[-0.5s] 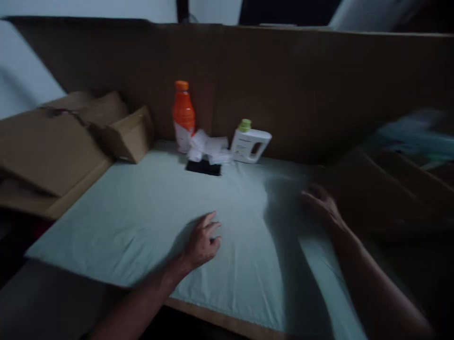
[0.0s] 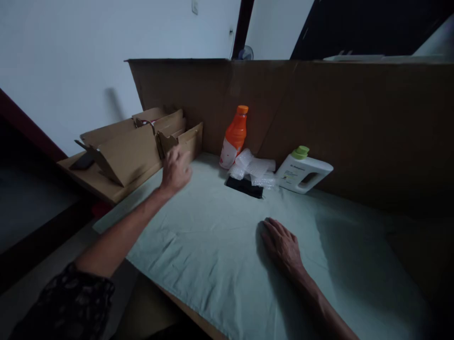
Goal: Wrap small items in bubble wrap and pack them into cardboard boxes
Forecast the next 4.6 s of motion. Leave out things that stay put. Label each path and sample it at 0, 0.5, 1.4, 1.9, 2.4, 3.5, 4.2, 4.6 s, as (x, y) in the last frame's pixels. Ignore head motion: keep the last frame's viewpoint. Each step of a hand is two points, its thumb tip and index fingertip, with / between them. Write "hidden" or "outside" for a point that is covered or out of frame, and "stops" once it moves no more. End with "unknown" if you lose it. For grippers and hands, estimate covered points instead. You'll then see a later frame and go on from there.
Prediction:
cardboard box with red snack packets: (186, 143) (186, 154) (215, 215) (251, 226) hidden (255, 236) (267, 207) (267, 207)
bubble wrap sheet: (252, 165) (252, 165) (252, 165) (247, 166) (282, 165) (338, 288) (323, 279) (292, 310)
left hand: (189, 167)/(189, 154) (174, 156)/(173, 156) (192, 235)/(191, 230) (209, 248)/(211, 230) unknown
right hand: (264, 233)/(260, 223) (264, 233)/(260, 223) (255, 243)/(247, 233) (257, 172)/(250, 163) (300, 171)/(296, 169) unknown

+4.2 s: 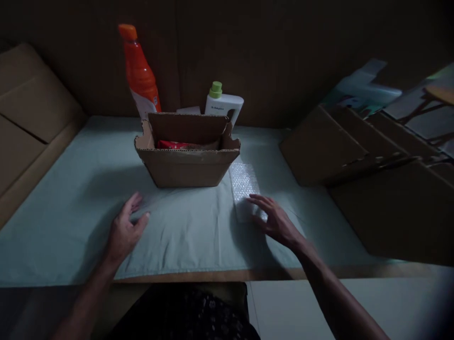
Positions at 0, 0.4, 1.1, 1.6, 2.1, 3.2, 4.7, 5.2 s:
bubble wrap sheet: (245, 191) (226, 223) (203, 232) (204, 231) (204, 236) (199, 230) (210, 248) (231, 141)
left hand: (150, 210)/(141, 192) (193, 268)/(205, 242) (187, 256)/(191, 242) (187, 251)/(194, 234) (193, 265)/(200, 252) (184, 244)/(181, 228) (179, 228)/(180, 202) (154, 177)/(163, 173)
right hand: (250, 211)/(245, 199) (228, 254)/(219, 253) (218, 254)/(213, 245) (221, 251)/(220, 238) (217, 259)/(209, 258) (210, 244)/(204, 238) (214, 240)/(213, 236) (234, 133)/(230, 124)

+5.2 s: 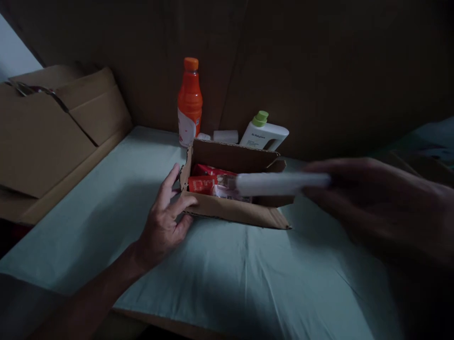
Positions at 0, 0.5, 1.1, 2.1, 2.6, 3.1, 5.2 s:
cardboard box with red snack packets: (234, 187) (234, 188) (232, 184) (216, 256) (235, 251) outside hidden
cardboard box with white carton: (39, 142) (39, 142) (39, 142) (39, 142) hidden hidden (79, 177)
bubble wrap sheet: (280, 183) hidden hidden (176, 240) (176, 240) hidden hidden
left hand: (187, 207)/(198, 205) (187, 208)/(198, 205) (185, 213)/(167, 181) (161, 276)/(157, 252) (189, 266)/(184, 235) (234, 297)/(233, 263) (24, 189)/(10, 184)
right hand: (303, 186)/(296, 173) (199, 186)/(192, 187) (315, 199)/(312, 189) unknown

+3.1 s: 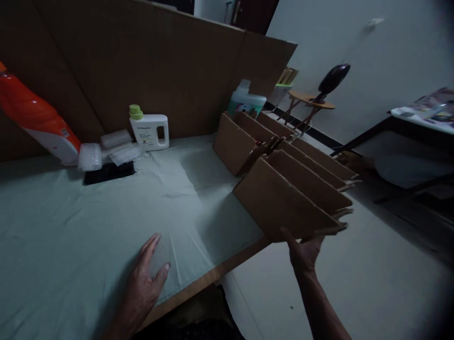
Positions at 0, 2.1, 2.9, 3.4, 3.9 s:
cardboard box with red snack packets: (289, 198) hidden (267, 185) stops
cardboard box with white carton: hidden outside (87, 229) (85, 226) (80, 226)
bubble wrap sheet: (90, 156) (90, 156) (90, 156) (90, 156) (131, 152)
right hand: (279, 225)/(313, 214) (112, 234)/(102, 221) (143, 245)/(137, 222) (109, 167)/(104, 165) (132, 153)/(135, 158)

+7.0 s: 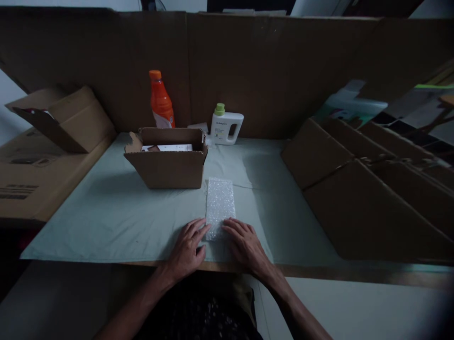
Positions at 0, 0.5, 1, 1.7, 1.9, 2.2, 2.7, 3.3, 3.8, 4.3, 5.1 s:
bubble wrap sheet: (220, 208) (218, 216) (214, 221) (209, 229) (209, 229) (207, 226) (201, 229) (210, 239) (205, 133) (201, 140) (196, 148)
left hand: (199, 244)/(212, 225) (204, 230)/(206, 215) (204, 239)/(208, 222) (200, 238)/(204, 222) (197, 234)/(201, 222) (197, 230)/(196, 217) (202, 236)/(195, 216) (202, 250)/(212, 243) (171, 211)/(174, 207) (173, 215)/(179, 209) (153, 182)/(144, 169)
right hand: (230, 239)/(219, 228) (239, 240)/(235, 231) (225, 239)/(217, 236) (221, 240)/(216, 232) (222, 236)/(217, 226) (216, 238)/(211, 230) (213, 238)/(212, 227) (215, 239)/(211, 226) (213, 129)/(216, 127) (197, 145)/(196, 146) (197, 175)/(196, 161)

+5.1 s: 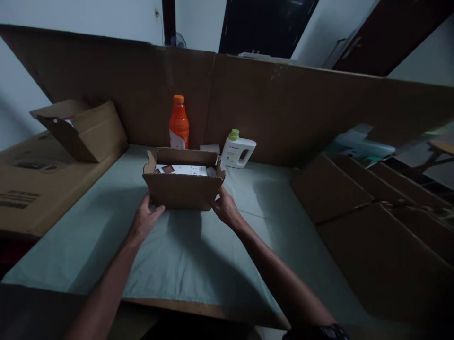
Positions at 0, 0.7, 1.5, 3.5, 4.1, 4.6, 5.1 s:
cardboard box with white carton: (184, 180) (224, 205) (307, 192) (303, 184) stops
cardboard box with printed snack bags: (87, 130) (87, 130) hidden (98, 141) (168, 208) (177, 196) (180, 198)
left hand: (163, 203)/(154, 187) (195, 231)/(188, 208) (286, 228)/(279, 199) (88, 138)/(79, 143) (120, 234)/(76, 209) (155, 222)/(148, 208) (157, 226)/(153, 221)
right hand: (210, 200)/(209, 184) (248, 231)/(247, 221) (294, 235)/(302, 221) (214, 242)/(206, 234) (207, 250)/(210, 222) (220, 216)/(211, 203) (213, 142)/(212, 144)

